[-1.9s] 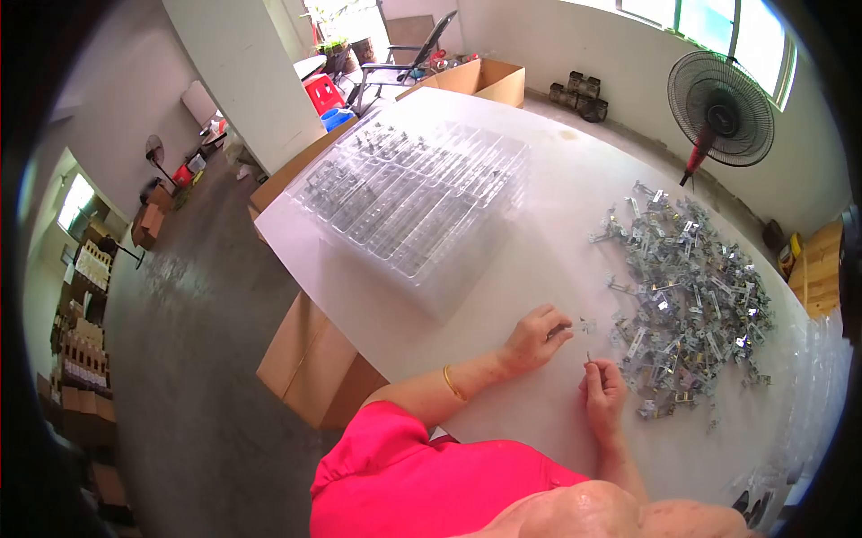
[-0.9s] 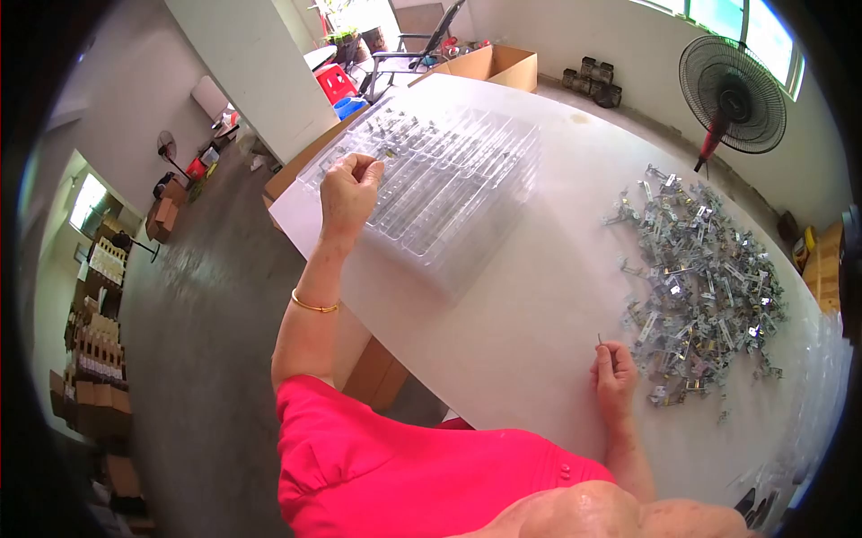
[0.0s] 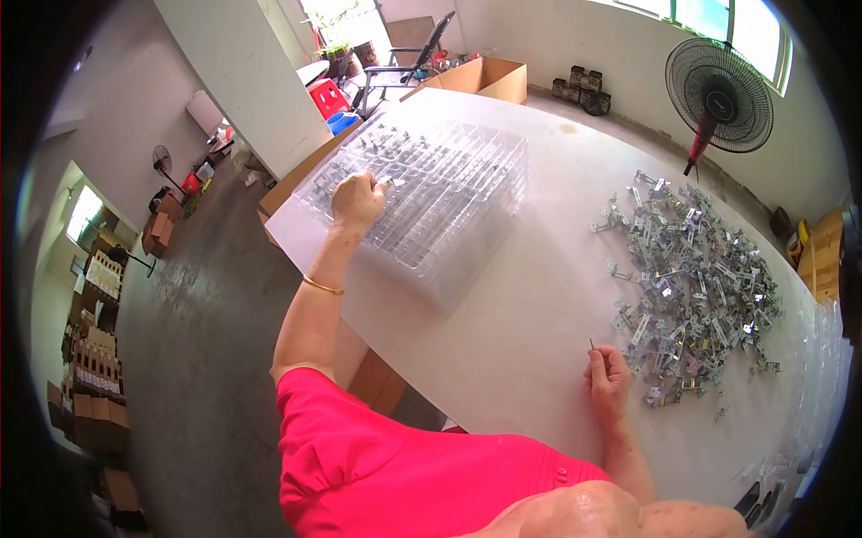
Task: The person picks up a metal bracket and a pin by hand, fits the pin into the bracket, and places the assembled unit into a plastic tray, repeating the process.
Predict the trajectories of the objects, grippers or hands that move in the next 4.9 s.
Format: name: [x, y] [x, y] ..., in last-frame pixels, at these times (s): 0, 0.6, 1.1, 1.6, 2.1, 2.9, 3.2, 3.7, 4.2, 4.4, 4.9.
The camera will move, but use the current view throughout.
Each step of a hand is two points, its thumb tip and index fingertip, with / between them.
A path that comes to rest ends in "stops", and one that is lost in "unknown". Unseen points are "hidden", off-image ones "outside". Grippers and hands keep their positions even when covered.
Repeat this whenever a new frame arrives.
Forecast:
thin metal pin: [591, 344] [591, 345] [591, 347] [584, 355] [595, 353] [581, 390] [580, 389] [579, 390] [580, 385] [581, 385] [589, 368]
metal bracket: [640, 332] [640, 332] [640, 332] [640, 332] [640, 332] [644, 325] [644, 323] [642, 315] [584, 328] [582, 330] [587, 322]
left hand: [382, 185]/[372, 187] [375, 190]/[376, 193] [516, 281]/[522, 277] [600, 308]/[604, 304] [611, 313]/[619, 306] [649, 334]/[626, 327] [646, 330]/[629, 325] [642, 323]/[625, 319] [588, 327]/[569, 324] [580, 335]/[560, 329] [592, 327]/[585, 315]
right hand: [594, 353]/[591, 356] [593, 354]/[590, 357] [594, 353]/[590, 356] [588, 364]/[585, 364] [599, 361]/[593, 366] [590, 393]/[584, 402] [589, 393]/[583, 402] [588, 394]/[583, 402] [587, 388]/[582, 394] [588, 386]/[583, 393] [595, 370]/[588, 375]

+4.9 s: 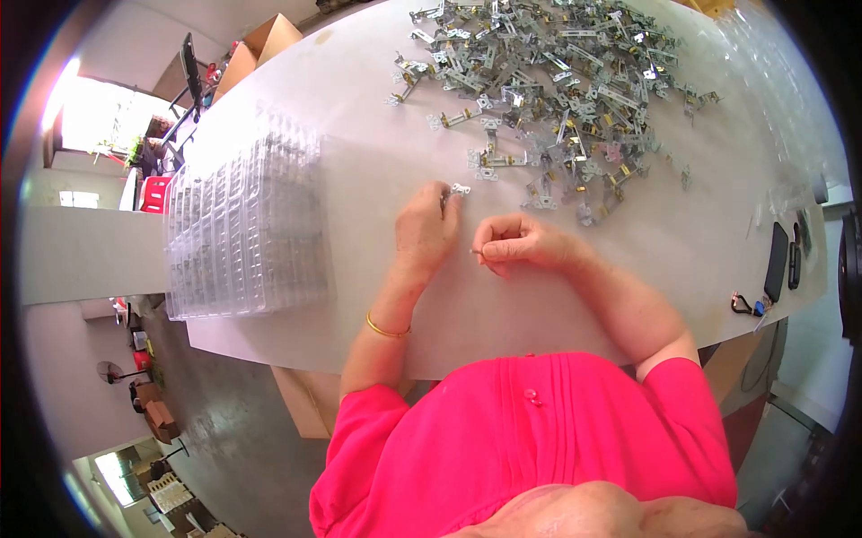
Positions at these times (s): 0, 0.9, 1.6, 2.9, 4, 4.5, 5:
thin metal pin: [475, 252] [477, 209] [485, 225] [486, 216] [494, 212] [485, 243] [495, 229]
metal bracket: [451, 196] [463, 209] [475, 223] [470, 217] [482, 247] [471, 243] [469, 235]
left hand: [460, 198]/[445, 190] [452, 205]/[463, 209] [477, 227]/[481, 224] [457, 212]/[470, 212] [481, 252]/[477, 245] [470, 229]/[471, 229] [440, 210]/[465, 225]
right hand: [483, 249]/[483, 257] [484, 218]/[485, 222] [487, 233]/[488, 223] [494, 227]/[498, 230] [496, 228]/[497, 231] [488, 250]/[489, 244] [496, 239]/[498, 237]

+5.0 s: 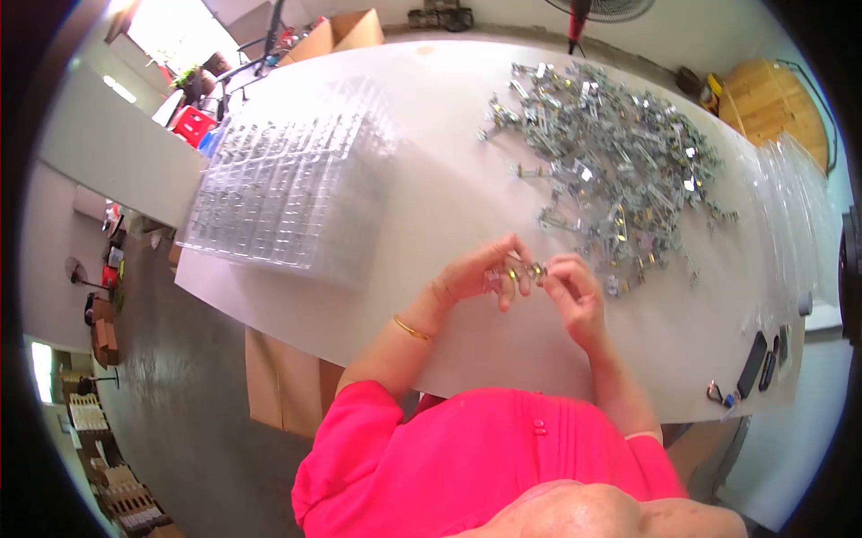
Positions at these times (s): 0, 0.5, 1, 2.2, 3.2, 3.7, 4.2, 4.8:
thin metal pin: [548, 273] [557, 254] [548, 256] [569, 250] [542, 253] [553, 257] [555, 256] [546, 259]
metal bracket: [523, 272] [532, 248] [531, 250] [534, 258] [534, 268] [538, 285] [534, 273] [542, 247]
left hand: [510, 242]/[524, 262] [511, 236]/[537, 238] [518, 237]/[527, 259] [531, 255]/[530, 268] [530, 267]/[523, 273] [534, 289]/[527, 287] [538, 281]/[535, 270] [533, 268]/[539, 242]
right hand: [547, 281]/[549, 280] [560, 265]/[553, 266] [551, 270]/[547, 273] [566, 264]/[566, 265] [552, 271]/[548, 265] [558, 268]/[555, 265] stops

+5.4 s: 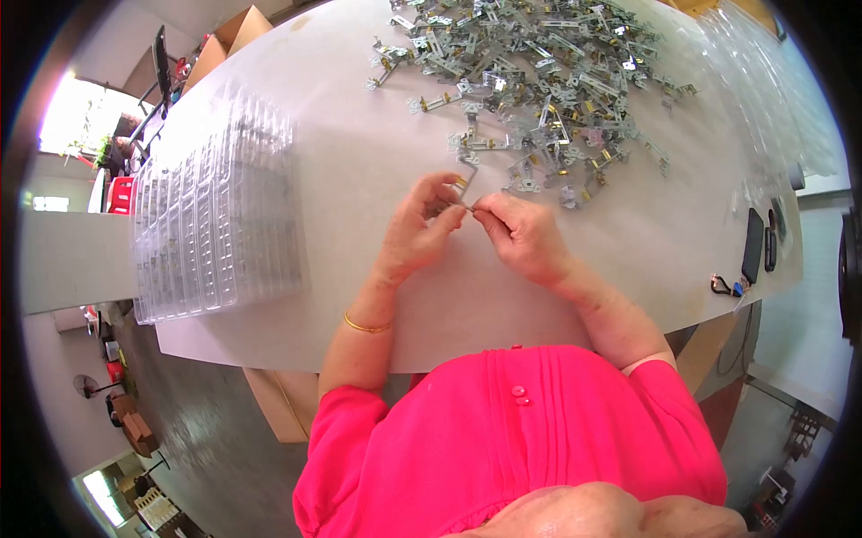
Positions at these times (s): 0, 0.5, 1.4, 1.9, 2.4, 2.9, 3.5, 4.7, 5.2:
thin metal pin: [470, 207] [461, 210] [466, 205] [466, 202] [466, 202] [466, 203] [466, 203] [453, 249] [453, 247]
metal bracket: [466, 180] [416, 170] [404, 164] [163, 177] [157, 167] [171, 164] hidden hidden hidden
metal bracket: [481, 145] [481, 145] [481, 145] [481, 145] [481, 145] [481, 145] [481, 145] [489, 144] [451, 122]
left hand: [460, 211]/[456, 179] [404, 188]/[407, 180] [402, 179]/[394, 171] [163, 202]/[163, 194] [156, 171]/[157, 174] [167, 169]/[166, 169] [165, 151]/[163, 154] [472, 163]/[468, 158] [420, 129]/[420, 137]
right hand: [481, 214]/[482, 210] [476, 219]/[478, 215] [477, 212]/[478, 212] [476, 209]/[478, 210] [476, 209]/[477, 209] [476, 208]/[478, 209] [477, 208]/[478, 208] [470, 253]/[469, 247] [469, 254]/[470, 248]

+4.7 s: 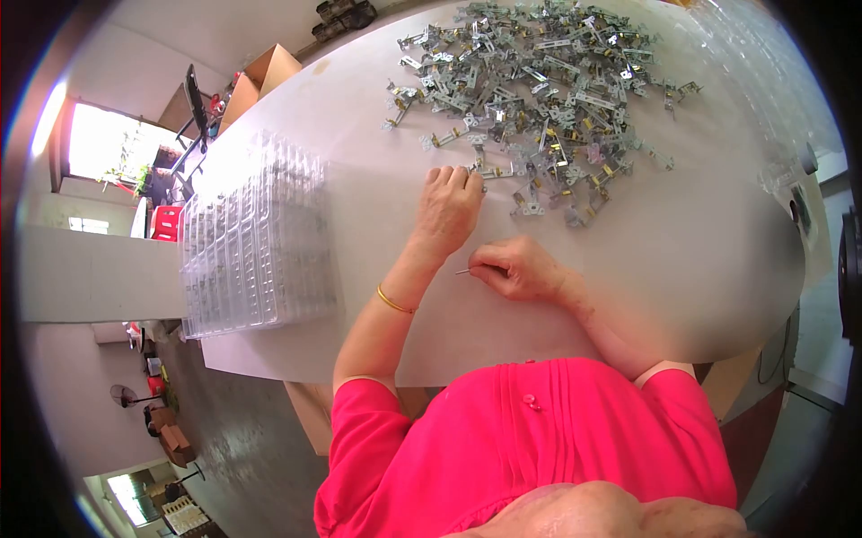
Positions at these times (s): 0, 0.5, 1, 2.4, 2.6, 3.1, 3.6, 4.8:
thin metal pin: [463, 272] [463, 270] [466, 257] [457, 207] [460, 208] stops
metal bracket: [493, 174] [454, 157] [448, 204] [449, 208] [450, 208] [451, 213] stops
left hand: [479, 193]/[474, 188] [426, 167]/[428, 173] [421, 203]/[409, 195] [438, 203]/[446, 208] [438, 203]/[446, 207] [445, 209]/[451, 211] [460, 221]/[461, 217] [441, 213]/[451, 212]
right hand: [479, 275]/[478, 269] [478, 275]/[479, 270] [479, 262]/[480, 259] [464, 214]/[467, 216] [466, 217]/[469, 218] stops

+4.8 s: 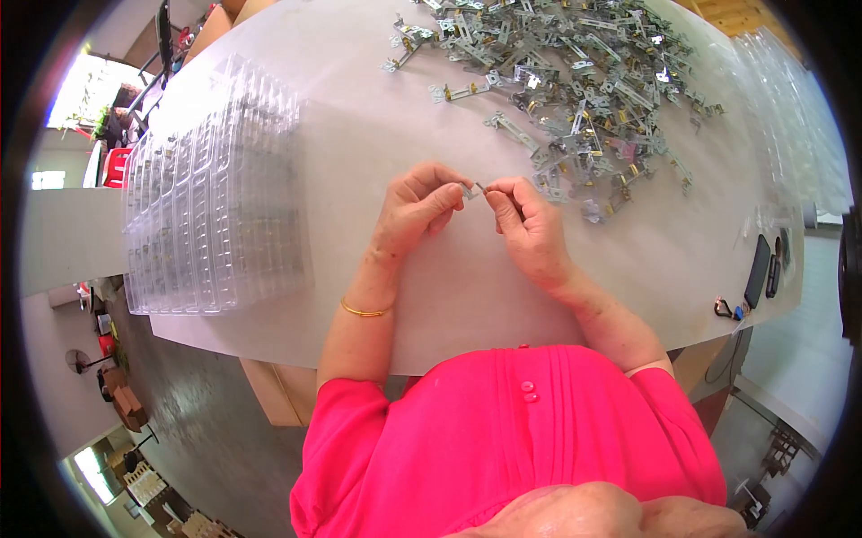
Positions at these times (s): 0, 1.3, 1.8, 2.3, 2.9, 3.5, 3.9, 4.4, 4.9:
thin metal pin: [481, 188] [497, 235] [527, 207] [498, 201] [477, 176] [475, 184] [492, 161] [481, 174] [477, 180]
metal bracket: [467, 192] [482, 235] [492, 208] [453, 173] [459, 174] [460, 191] [457, 183] [459, 185] [484, 200]
left hand: [455, 183]/[464, 183] [485, 214]/[479, 221] [462, 203]/[492, 184] [445, 173]/[467, 186] [453, 175]/[467, 194] [477, 196]/[471, 200] [450, 178]/[468, 198] [451, 181]/[465, 200] [482, 206]/[481, 209]
right hand: [492, 196]/[490, 193] [498, 248]/[503, 242] [539, 211]/[529, 212] [503, 212]/[499, 214] [486, 187]/[489, 180] [489, 191]/[489, 185] [500, 176]/[501, 175] [494, 186]/[494, 184] [513, 189]/[486, 191]

